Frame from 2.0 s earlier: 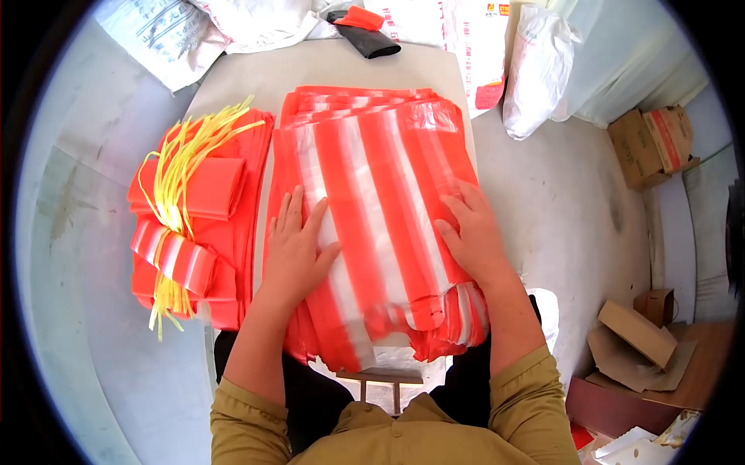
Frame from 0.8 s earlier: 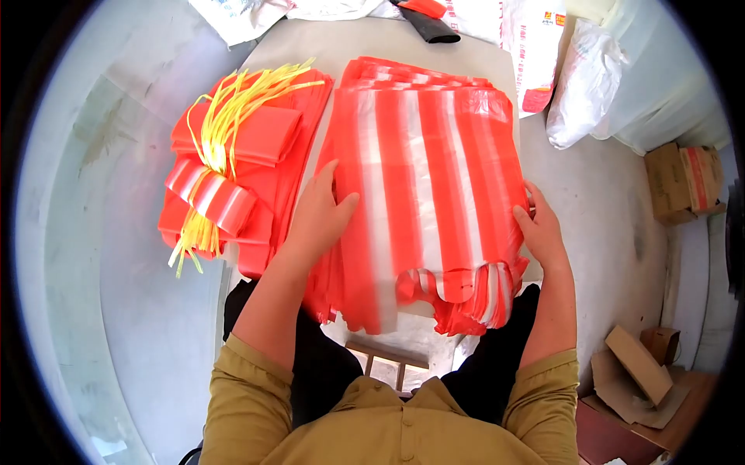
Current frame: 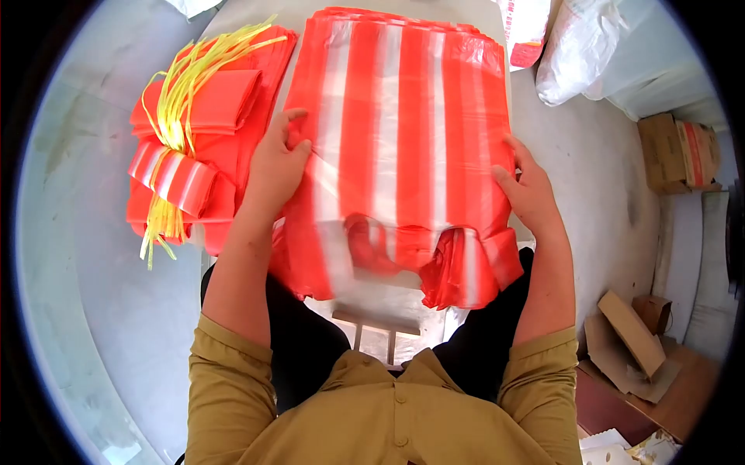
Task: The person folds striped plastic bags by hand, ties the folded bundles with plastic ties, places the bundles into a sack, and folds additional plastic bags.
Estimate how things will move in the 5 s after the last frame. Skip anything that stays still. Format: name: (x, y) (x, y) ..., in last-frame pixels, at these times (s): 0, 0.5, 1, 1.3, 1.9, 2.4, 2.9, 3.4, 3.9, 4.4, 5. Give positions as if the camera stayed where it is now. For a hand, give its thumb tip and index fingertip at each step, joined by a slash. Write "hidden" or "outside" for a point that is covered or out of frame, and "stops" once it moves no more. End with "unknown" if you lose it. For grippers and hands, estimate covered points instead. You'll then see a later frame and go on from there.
red and white striped plastic bag: (402, 139) (403, 134) (391, 134) (389, 131) (385, 123) (370, 123) (374, 122) (378, 114) (391, 112) (407, 109) (416, 104)
left hand: (306, 143)/(301, 114) (298, 165)/(279, 124) (312, 182)/(303, 128) (369, 232)/(388, 194) (289, 139)/(312, 139) (257, 134)/(290, 126) (298, 167)/(295, 139) (303, 183)/(323, 154) (310, 163)/(320, 150) (320, 146)/(318, 141) (314, 142)/(312, 135)
right hand: (497, 168)/(506, 139) (491, 176)/(502, 143) (426, 235)/(409, 222) (419, 224)/(419, 213) (411, 197)/(415, 201) (422, 181)/(412, 190) (427, 178)/(416, 185) (432, 176)/(418, 181) (435, 188)/(424, 189) (491, 206)/(488, 176) (476, 187)/(477, 178)

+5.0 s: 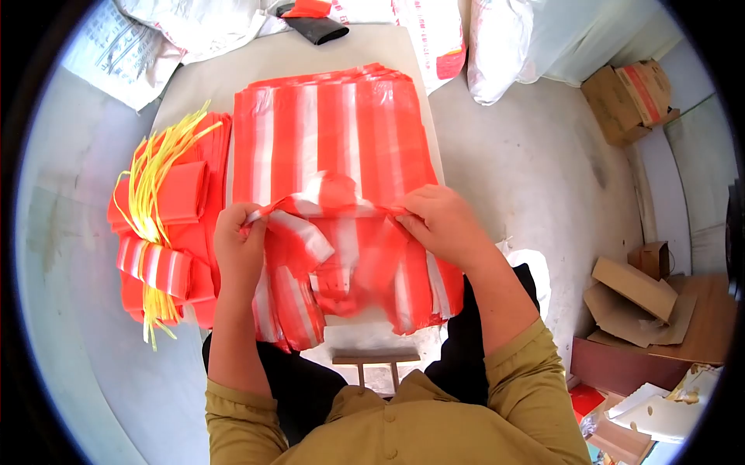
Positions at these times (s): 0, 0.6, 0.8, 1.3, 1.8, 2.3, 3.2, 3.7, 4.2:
red and white striped plastic bag: (332, 163) (333, 164) (331, 163) (331, 164) (328, 162) (354, 173) (361, 206) (319, 219) (324, 214)
left hand: (259, 219)/(256, 213) (264, 233)/(263, 220) (267, 235)/(269, 218) (269, 233)/(272, 221) (261, 229)/(266, 213) (288, 240)/(293, 220) (372, 312)/(378, 308) (360, 300)/(378, 296) (364, 298)/(388, 297)
right hand: (402, 219)/(402, 211) (405, 217)/(404, 209) (406, 217)/(405, 210) (407, 220)/(406, 214) (408, 210)/(403, 201) (470, 194)/(458, 179) (268, 243)/(271, 243) (311, 176)/(299, 142) (370, 147)/(379, 123)

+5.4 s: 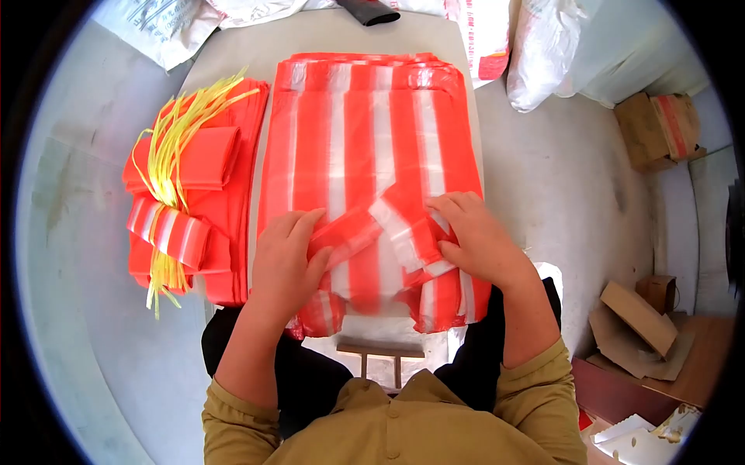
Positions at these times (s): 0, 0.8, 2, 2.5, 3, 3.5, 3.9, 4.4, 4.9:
red and white striped plastic bag: (370, 192) (360, 190) (356, 190) stops
left hand: (324, 246)/(321, 213) (344, 239)/(342, 215) (353, 258)/(366, 228) (352, 285)/(367, 231) (342, 260)/(342, 212) (362, 263)/(362, 217) (357, 261)/(360, 254) (350, 263)/(355, 256) (356, 266)/(352, 252)
right hand: (449, 237)/(432, 202) (392, 225)/(394, 179) (403, 258)/(375, 204) (405, 249)/(381, 188) (376, 273)/(344, 224) (379, 274)/(363, 247) (392, 298)/(388, 299) (390, 274)/(390, 269) (386, 274)/(380, 266)

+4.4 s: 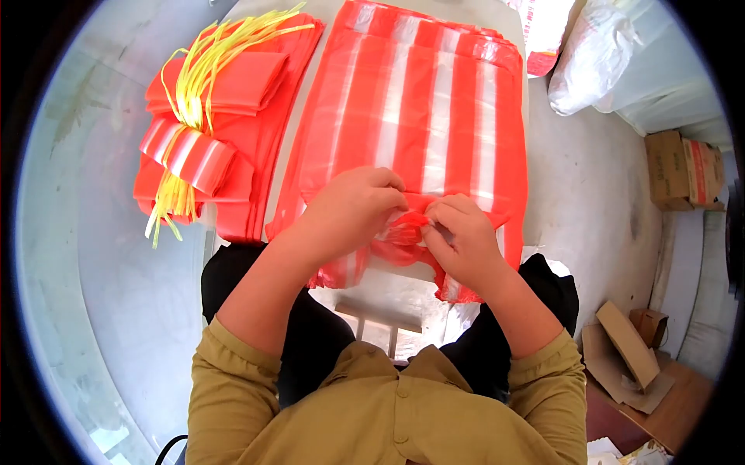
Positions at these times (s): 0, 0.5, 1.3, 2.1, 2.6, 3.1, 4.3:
red and white striped plastic bag: (410, 137) (409, 137) (411, 133) (414, 130) (414, 133) (415, 124) (415, 123)
left hand: (391, 210)/(397, 204) (396, 215)/(396, 199) (376, 229)/(397, 208) (372, 221)/(395, 197) (348, 207)/(346, 174) (335, 162)/(330, 165) (321, 177)/(319, 159)
right hand: (431, 230)/(434, 225) (427, 229)/(425, 219) (428, 238)/(414, 211) (434, 227)/(418, 201) (451, 198)/(448, 194) (488, 179)/(489, 144) (504, 181)/(498, 175)

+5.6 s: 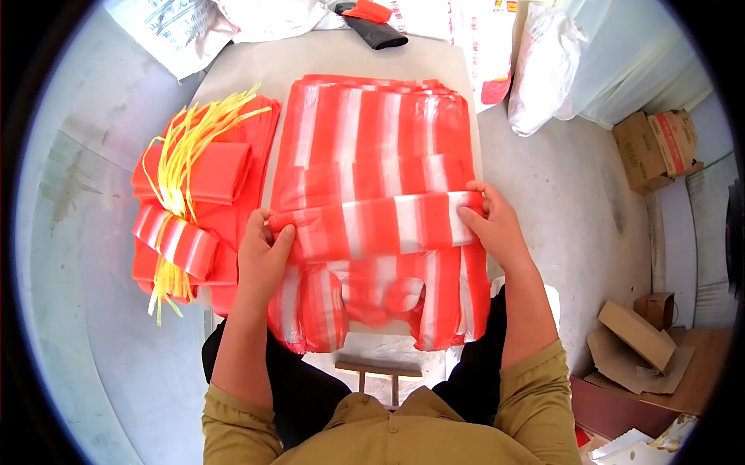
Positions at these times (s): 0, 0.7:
left hand: (289, 227)/(280, 214) (286, 213)/(281, 192)

